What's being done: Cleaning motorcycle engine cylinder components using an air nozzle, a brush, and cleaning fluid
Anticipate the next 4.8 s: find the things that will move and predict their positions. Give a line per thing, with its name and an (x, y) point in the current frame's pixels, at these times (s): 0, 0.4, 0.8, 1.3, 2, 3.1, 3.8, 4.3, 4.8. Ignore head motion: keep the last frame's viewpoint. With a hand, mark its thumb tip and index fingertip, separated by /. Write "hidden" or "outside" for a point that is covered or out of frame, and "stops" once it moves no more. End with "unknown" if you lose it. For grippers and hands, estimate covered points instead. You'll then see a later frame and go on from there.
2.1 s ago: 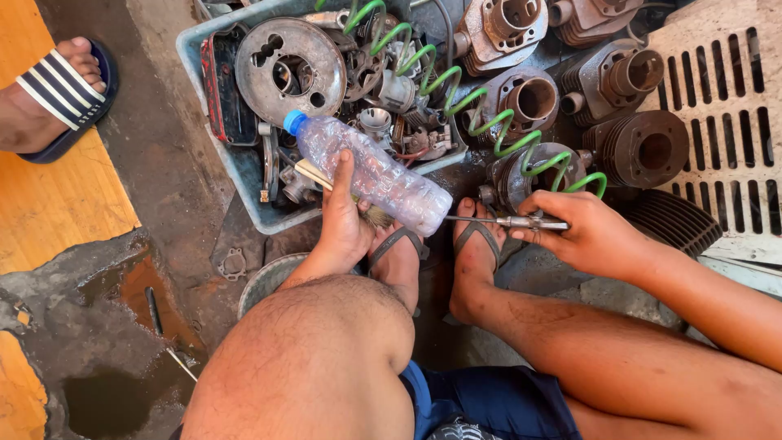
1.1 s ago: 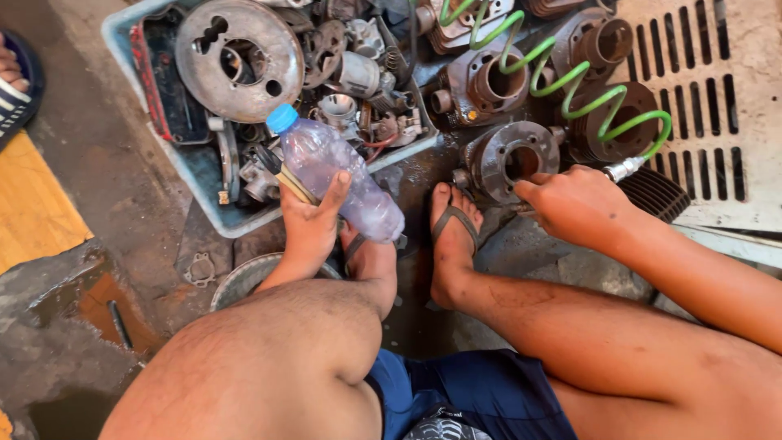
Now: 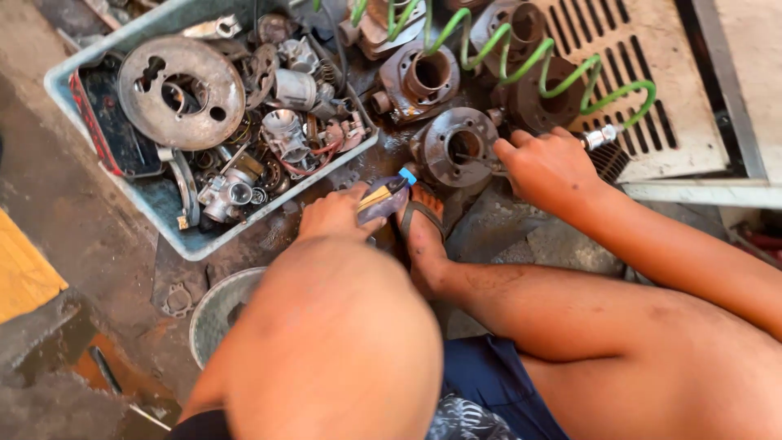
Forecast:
clear plastic bottle with blue cap: (384, 199) (403, 170) (368, 168) stops
small wooden-handled brush: (378, 196) (402, 172) (381, 171) (386, 186) (385, 233) (399, 231) (402, 227) (408, 224) (408, 222)
metal air blow gun with green coiled hose: (562, 147) (643, 169) (630, 146) (613, 150) (602, 76) (577, 84) (582, 71) (577, 69) (578, 65)
left hand: (379, 222)/(367, 199) (383, 192)/(381, 170) (386, 189)/(381, 166) (371, 193)/(367, 173) (380, 211)/(369, 217) (383, 229)/(377, 222) (388, 224)/(382, 220) (396, 223)/(383, 218) (394, 221)/(383, 216)
right hand: (510, 167)/(507, 153) (580, 185)/(582, 193) (581, 161)/(581, 168) (558, 169)/(559, 170) (549, 126)/(547, 116) (519, 115)/(523, 114) (530, 107)/(530, 114) (520, 109)/(529, 111) (518, 109)/(530, 107)

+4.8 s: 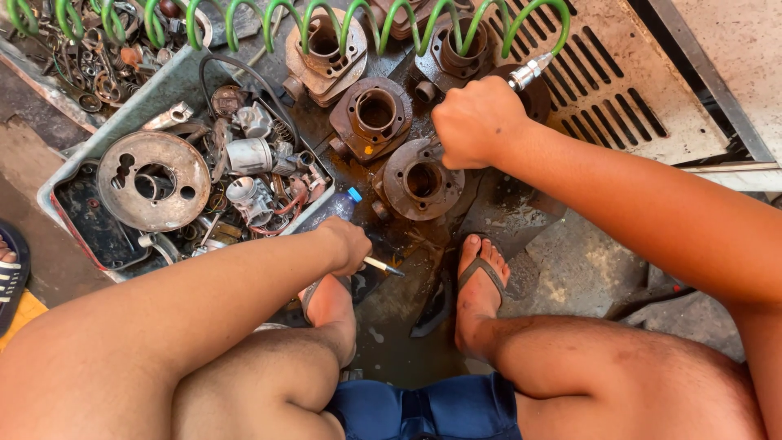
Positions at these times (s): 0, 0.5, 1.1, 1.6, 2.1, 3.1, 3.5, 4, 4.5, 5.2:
metal air blow gun with green coiled hose: (507, 86) (511, 82) (516, 80) (520, 82) (517, 84) (534, 102) (534, 106) (538, 108) (535, 89) (521, 112)
right hand: (455, 141)/(468, 136) (459, 138)/(472, 134) (461, 140)/(474, 133) (468, 138)/(483, 137) (464, 142)/(476, 135) (493, 160)/(496, 159) (496, 164)/(498, 165) (499, 168)/(501, 167) (486, 154)/(496, 145) (488, 172)/(488, 170)

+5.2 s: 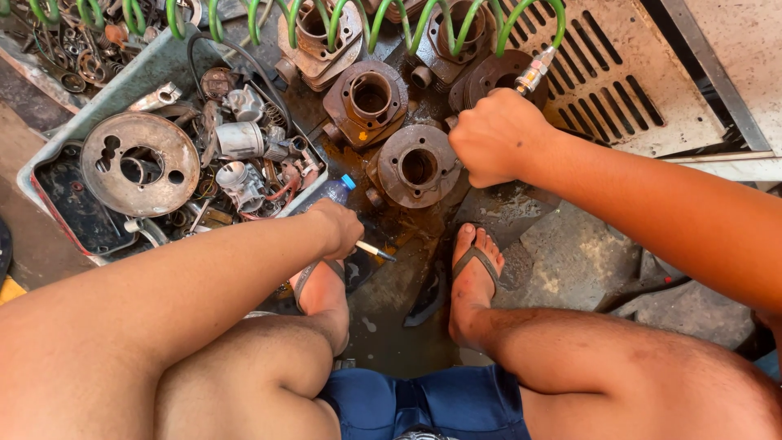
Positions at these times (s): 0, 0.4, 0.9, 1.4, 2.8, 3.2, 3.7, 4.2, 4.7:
metal air blow gun with green coiled hose: (518, 93) (511, 108) (503, 119) (485, 124) (465, 116) (460, 113) (454, 110) (452, 107) (452, 95)
right hand: (484, 154)/(484, 153) (476, 167)/(478, 168) (471, 178)/(473, 178) (457, 184)/(457, 184) (432, 179)/(436, 174) (426, 173)/(429, 172) (419, 170)/(425, 171) (417, 166)/(422, 167) (413, 155)/(421, 154)

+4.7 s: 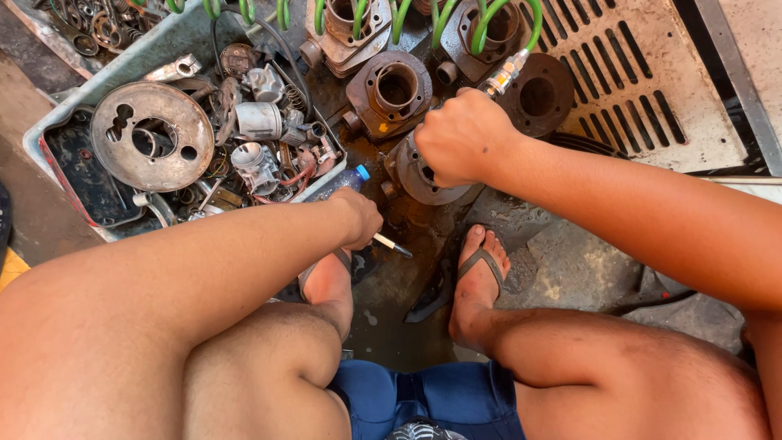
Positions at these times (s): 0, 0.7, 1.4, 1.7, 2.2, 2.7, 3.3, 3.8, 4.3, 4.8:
small wooden-handled brush: (386, 242) (387, 241) (387, 241) (386, 241) (386, 241) (385, 241) (393, 239) (412, 227) (409, 226) (391, 240)
metal air blow gun with green coiled hose: (489, 93) (490, 87) (493, 81) (495, 78) (499, 72) (509, 58) (508, 58) (504, 65) (480, 46) (355, 95)
left hand: (365, 240)/(364, 232) (366, 238)/(364, 232) (362, 239)/(359, 234) (362, 239)/(359, 234) (360, 237)/(357, 233) (358, 239)/(356, 235) (376, 239)/(369, 234) (392, 216)/(406, 211) (386, 220)/(397, 213) (366, 223)/(374, 217)
right hand: (442, 150)/(449, 150) (450, 144)/(452, 143) (447, 144)/(456, 136) (451, 140)/(459, 136) (452, 135)/(460, 127) (456, 123)/(470, 114) (457, 121)/(470, 113) (455, 130)/(468, 121) (436, 114)/(434, 100) (331, 162)/(302, 136)

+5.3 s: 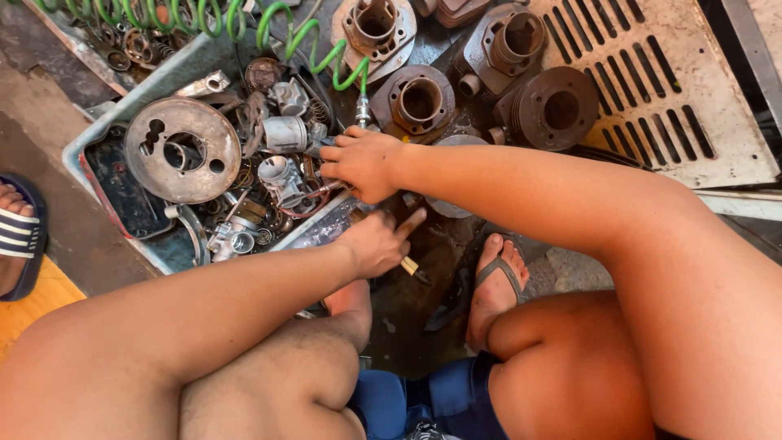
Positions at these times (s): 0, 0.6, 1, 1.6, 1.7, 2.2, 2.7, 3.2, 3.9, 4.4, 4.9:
small wooden-handled brush: (409, 265) (446, 264) (496, 282) (511, 258) (497, 234) (481, 187) (493, 143) (482, 202) (504, 227) (515, 230) (572, 178)
left hand: (396, 250)/(398, 241) (447, 275)/(444, 267) (489, 293)/(477, 282) (415, 247)/(407, 237) (417, 245)/(408, 234) (394, 264)/(385, 251) (400, 262)/(389, 251) (406, 250)/(395, 243) (435, 225)/(459, 195) (434, 211)/(447, 186) (434, 213)/(447, 186)
right hand: (356, 193)/(328, 173) (466, 229)/(455, 212) (503, 302)/(489, 268) (505, 266)/(503, 264) (497, 245)/(494, 245) (470, 192)/(469, 194) (497, 140)/(492, 142) (475, 219)/(482, 219) (510, 254)/(517, 251) (516, 253)/(520, 250) (573, 196)/(566, 187)

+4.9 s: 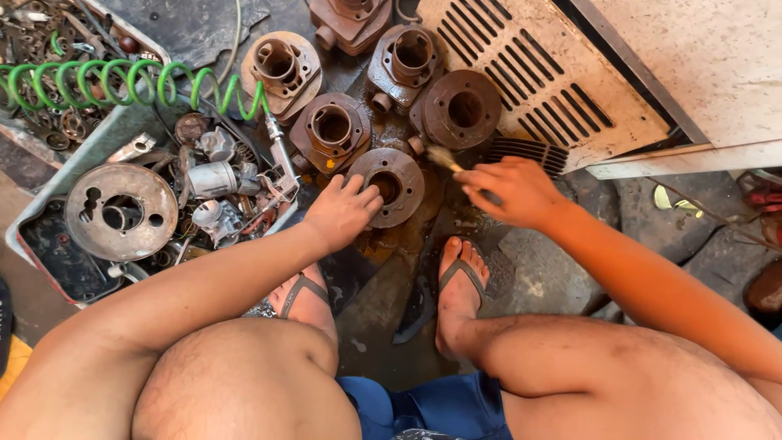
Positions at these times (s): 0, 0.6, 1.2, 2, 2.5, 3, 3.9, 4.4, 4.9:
small wooden-handled brush: (461, 172) (463, 178) (435, 215) (419, 248) (437, 209) (439, 227) (465, 221) (451, 225) (420, 244)
round finned engine cylinder: (385, 187) (385, 187) (385, 187) (385, 187) (385, 187) (385, 188) (396, 185) (369, 234) (351, 255)
left hand: (366, 228)/(372, 200) (366, 227)/(372, 200) (365, 229)/(374, 199) (365, 230)/(374, 200) (367, 233)/(375, 200) (377, 234)/(385, 204) (416, 220)/(399, 191) (394, 222)/(377, 210) (379, 248)/(370, 227)
right hand: (464, 189)/(459, 182) (452, 198)/(460, 193) (437, 237)/(446, 235) (424, 265)/(429, 264) (440, 238)/(444, 234) (437, 241)/(441, 239) (471, 233)/(461, 226) (460, 221)/(446, 221) (424, 244)/(412, 243)

